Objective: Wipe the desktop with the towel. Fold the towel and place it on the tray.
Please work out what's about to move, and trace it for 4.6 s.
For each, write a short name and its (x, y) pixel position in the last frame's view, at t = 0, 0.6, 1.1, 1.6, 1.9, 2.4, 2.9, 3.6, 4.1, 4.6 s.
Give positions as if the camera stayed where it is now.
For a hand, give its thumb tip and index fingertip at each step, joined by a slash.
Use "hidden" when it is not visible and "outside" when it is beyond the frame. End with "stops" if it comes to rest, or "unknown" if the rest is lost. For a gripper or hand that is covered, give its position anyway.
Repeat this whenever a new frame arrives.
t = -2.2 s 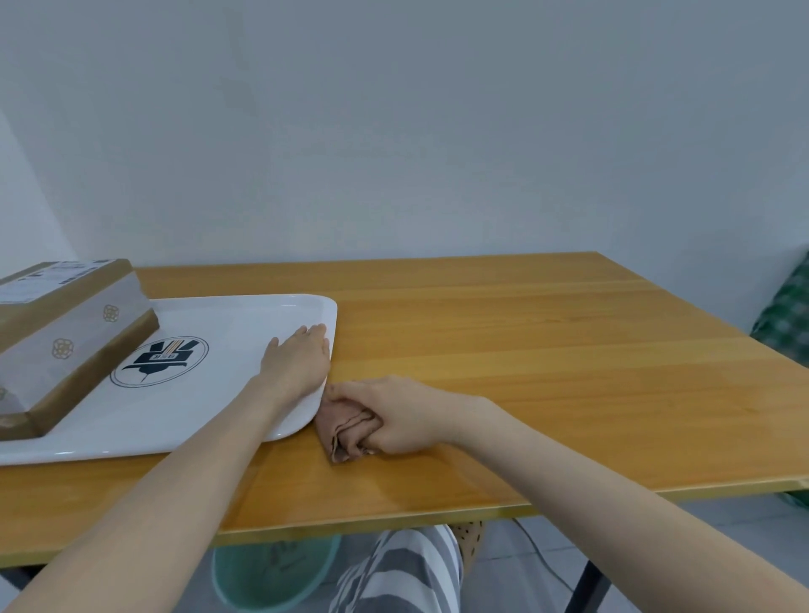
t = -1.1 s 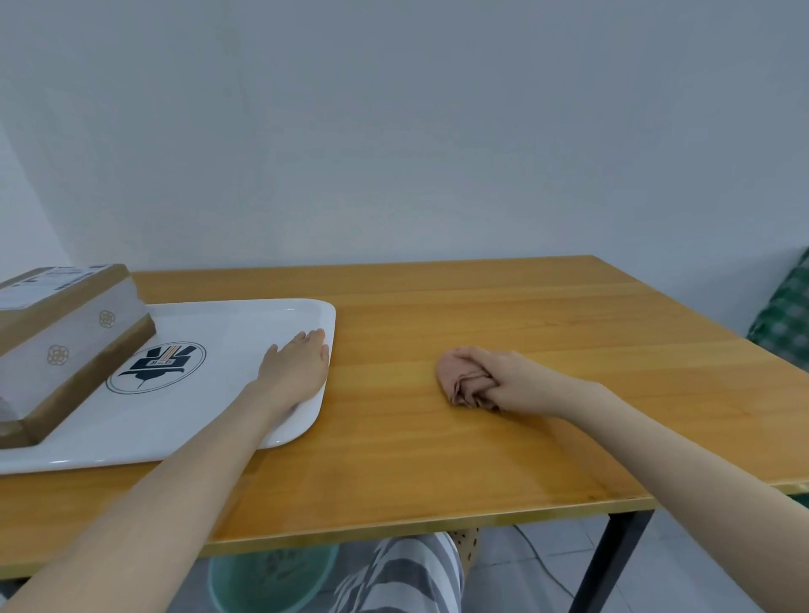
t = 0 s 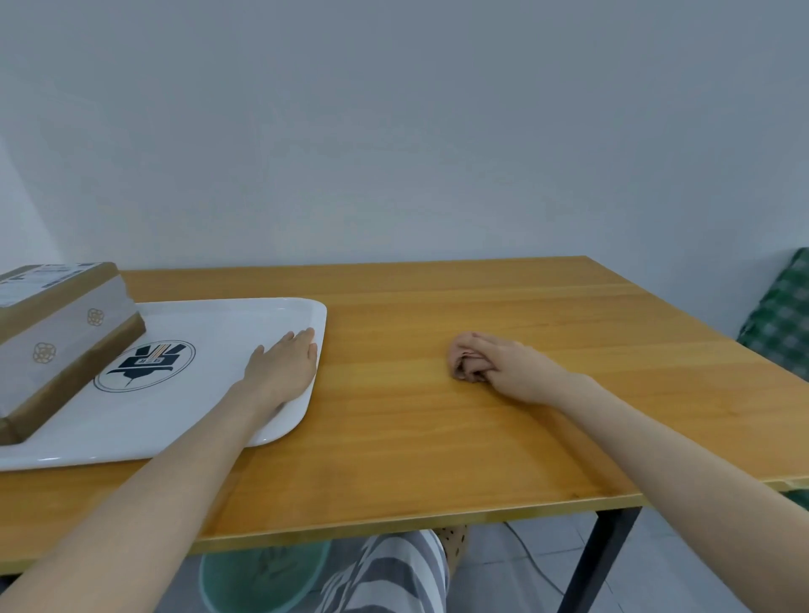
pinkish-brown towel: (468, 360) (565, 357) (495, 399) (631, 404) (546, 421) (561, 475) (606, 389) (353, 375) (412, 376) (165, 251)
left hand: (308, 340)/(307, 325) (307, 342)/(305, 325) (306, 341)/(305, 325) (305, 343)/(304, 327) (305, 343)/(304, 326) (304, 344)/(305, 327) (309, 345)/(307, 329) (309, 341)/(305, 342) unknown
right hand: (490, 367)/(452, 342) (579, 360)/(562, 341) (502, 413)/(472, 380) (639, 411)/(614, 399) (547, 426)/(530, 408) (594, 502)/(535, 476) (631, 388)/(586, 385) (379, 370)/(333, 363) (422, 353)/(391, 374) (174, 251)/(168, 252)

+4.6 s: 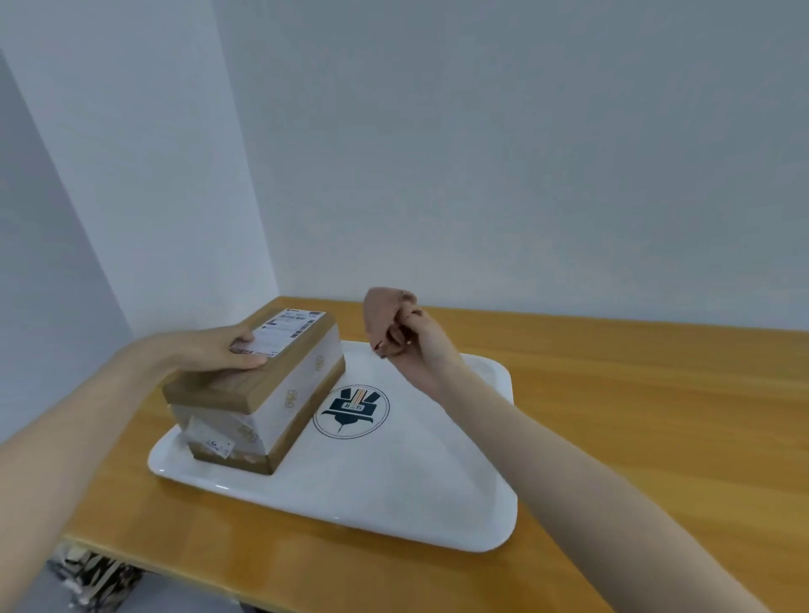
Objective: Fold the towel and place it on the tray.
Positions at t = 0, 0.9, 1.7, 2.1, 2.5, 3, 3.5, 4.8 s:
pinkish-brown towel: (388, 320) (417, 390) (532, 334) (512, 309) (541, 297) (565, 322) (613, 315) (568, 317)
left hand: (267, 363)/(250, 341) (320, 345)/(324, 310) (488, 290)/(486, 290) (532, 233)/(543, 235) (536, 199)/(543, 200) (506, 236)/(507, 249) (553, 280)/(562, 314) (549, 263)/(566, 264)
right hand: (393, 319)/(392, 322) (427, 367)/(413, 382) (581, 312)/(557, 314) (611, 334)/(581, 307) (566, 318)/(573, 321) (633, 236)/(611, 266) (626, 241)/(602, 249) (634, 305)/(610, 313)

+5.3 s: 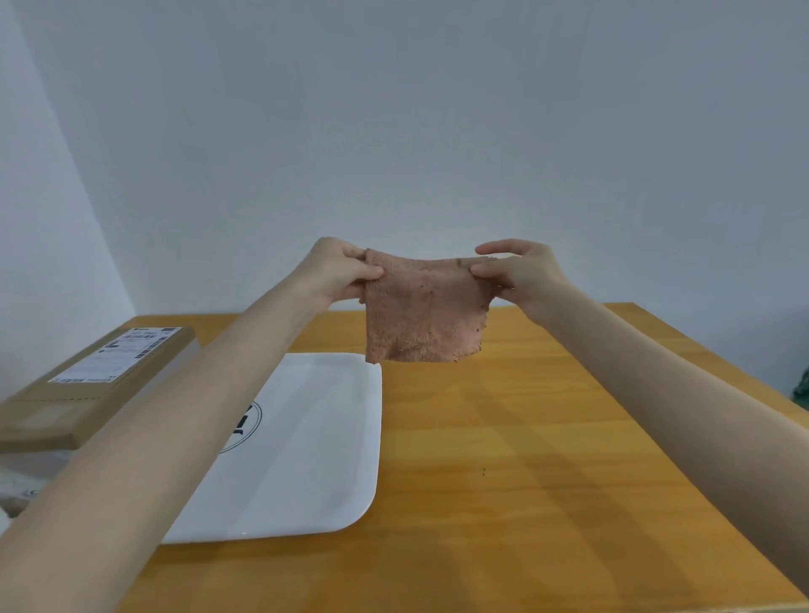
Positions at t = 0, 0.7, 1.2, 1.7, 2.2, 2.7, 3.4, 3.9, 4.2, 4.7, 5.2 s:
pinkish-brown towel: (426, 307) (429, 300) (468, 317) (442, 322) (430, 294) (427, 302) (424, 294) (424, 287) (423, 302) (297, 340) (269, 352)
white plastic tray with logo: (243, 437) (243, 437) (243, 437) (243, 437) (243, 437) (243, 437) (243, 437) (243, 437) (243, 437) (222, 439) (231, 439)
cardboard shipping box: (91, 397) (91, 397) (91, 397) (91, 397) (91, 397) (91, 397) (91, 397) (91, 397) (91, 397) (59, 404) (62, 405)
left hand: (379, 273)/(381, 265) (376, 264)/(381, 259) (400, 331)/(400, 338) (448, 287)/(448, 304) (422, 249)/(432, 257) (397, 271)/(400, 280) (390, 286)/(389, 265) (393, 256)/(410, 273) (402, 296)/(408, 295) (291, 331)/(298, 328) (264, 341)/(271, 335)
right hand: (473, 274)/(474, 254) (483, 258)/(482, 260) (477, 235)/(466, 243) (453, 241)/(449, 249) (479, 279)/(420, 298) (455, 274)/(467, 267) (454, 283)/(442, 262) (447, 253)/(436, 270) (445, 271)/(437, 290) (371, 402)/(392, 391) (373, 417)/(380, 404)

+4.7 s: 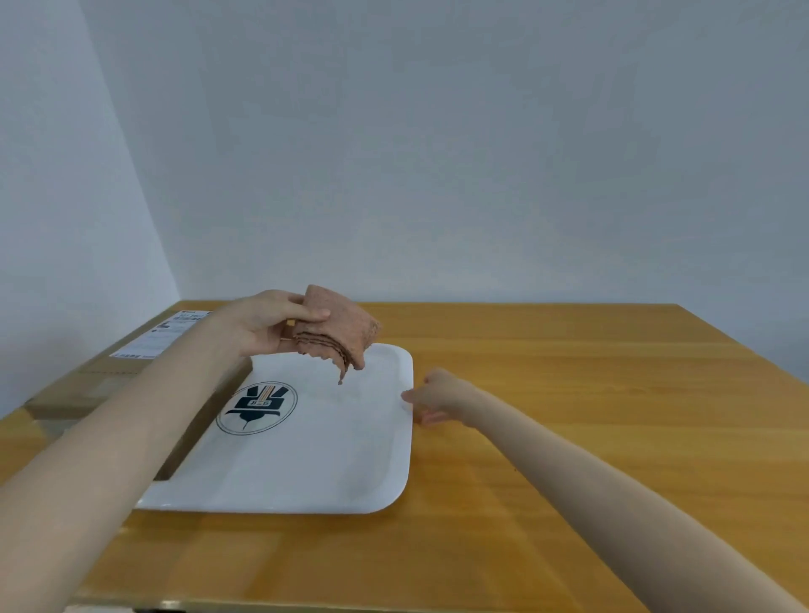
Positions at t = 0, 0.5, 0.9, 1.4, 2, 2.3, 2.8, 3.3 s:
pinkish-brown towel: (335, 327) (309, 337) (352, 337) (418, 323) (482, 338) (507, 392) (535, 483) (530, 482)
white plastic tray with logo: (265, 417) (270, 420) (337, 425) (404, 434) (477, 452) stops
cardboard shipping box: (126, 374) (126, 376) (249, 417) (308, 420) (366, 432) stops
left hand: (330, 318)/(336, 316) (304, 326)/(311, 322) (347, 327)/(352, 322) (410, 310)/(414, 307) (471, 321)/(477, 321) (477, 384)/(478, 375) (475, 479)/(491, 478) (505, 451)/(500, 446)
right hand: (404, 391)/(424, 382) (405, 407)/(412, 394) (476, 410)/(476, 399) (556, 429)/(550, 408) (507, 344)/(485, 349) (540, 408)/(537, 392) (595, 492)/(582, 497) (558, 459)/(554, 457)

